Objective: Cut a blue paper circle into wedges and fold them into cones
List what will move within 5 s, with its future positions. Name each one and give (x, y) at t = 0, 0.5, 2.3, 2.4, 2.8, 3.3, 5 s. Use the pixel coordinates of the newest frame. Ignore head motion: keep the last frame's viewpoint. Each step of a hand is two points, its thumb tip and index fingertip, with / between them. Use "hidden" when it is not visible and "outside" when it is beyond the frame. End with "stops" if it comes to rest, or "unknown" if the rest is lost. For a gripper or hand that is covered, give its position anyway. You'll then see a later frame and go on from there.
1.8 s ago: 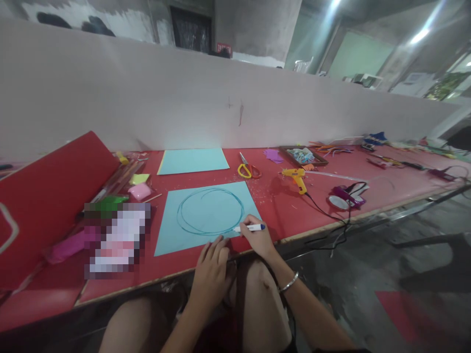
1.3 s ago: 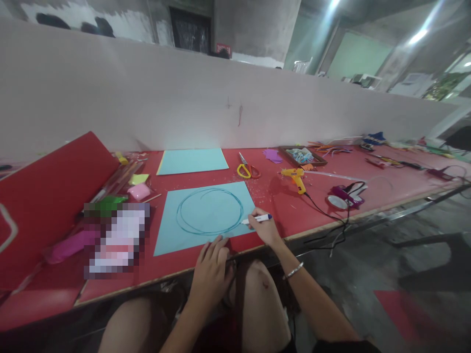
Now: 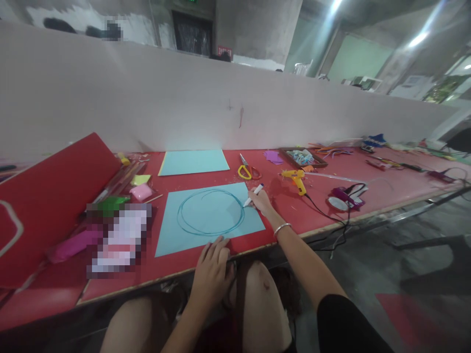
white marker with blue end: (254, 194) (256, 193) (256, 196) (256, 196) (245, 228) (257, 268) hidden
right hand: (249, 194)/(250, 197) (248, 190)/(248, 193) (246, 198)/(251, 201) (245, 196)/(250, 200) (237, 221)/(224, 235) (235, 269)/(228, 292) unknown

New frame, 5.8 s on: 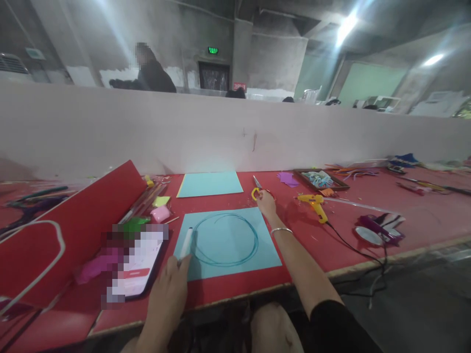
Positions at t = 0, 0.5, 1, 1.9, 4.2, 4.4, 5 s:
white marker with blue end: (186, 245) (184, 235) (186, 233) (186, 233) hidden hidden hidden
blue paper sheet with drawn circle: (224, 240) (224, 240) (224, 240) (224, 240) (125, 188) (99, 194) (123, 206)
scissors with yellow and red handles: (259, 189) (259, 191) (267, 187) (316, 268) (211, 243) (211, 248) (202, 254)
left hand: (175, 271)/(189, 258) (191, 258)/(186, 246) (213, 276)/(216, 255) (214, 265)/(209, 240) (169, 201)/(175, 201) (150, 205)/(159, 198) (155, 212)/(165, 207)
right hand: (259, 198)/(257, 195) (259, 193)/(263, 191) (265, 190)/(265, 196) (298, 282)/(301, 286) (197, 268)/(199, 254) (197, 274)/(198, 259) (191, 281)/(198, 273)

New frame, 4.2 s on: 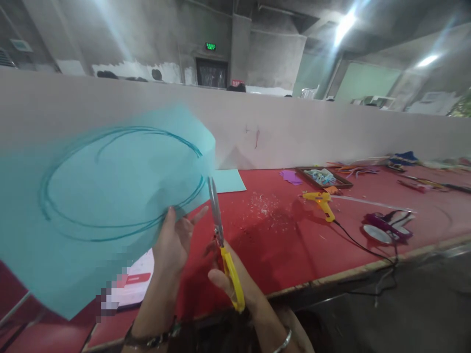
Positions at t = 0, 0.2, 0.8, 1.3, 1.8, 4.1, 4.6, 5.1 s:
blue paper sheet with drawn circle: (121, 183) (90, 191) (118, 205) (153, 206) (148, 207) (146, 202) (174, 209) (194, 213)
scissors with yellow and red handles: (222, 245) (221, 251) (212, 258) (218, 260) (217, 264) (217, 265) (231, 257) (234, 256)
left hand: (173, 199)/(178, 198) (150, 204)/(162, 195) (158, 211)/(168, 205) (172, 213)/(181, 203) (169, 214)/(175, 205) (171, 222)/(170, 208) unknown
right hand: (207, 274)/(205, 257) (207, 282)/(205, 262) (202, 290)/(206, 278) (216, 272)/(211, 281) (215, 277)/(207, 288) (216, 284)/(202, 285) (230, 269)/(207, 277) (235, 266)/(210, 275)

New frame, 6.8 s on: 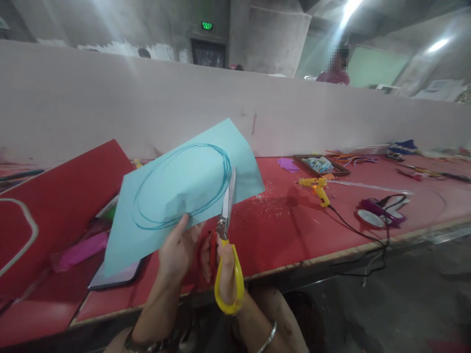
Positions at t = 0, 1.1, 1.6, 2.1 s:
blue paper sheet with drawn circle: (183, 186) (143, 197) stops
left hand: (186, 207)/(190, 191) (156, 210)/(147, 188) unknown
right hand: (222, 243)/(204, 254) (214, 249)/(204, 261) (216, 246)/(204, 253) (221, 243)/(207, 255)

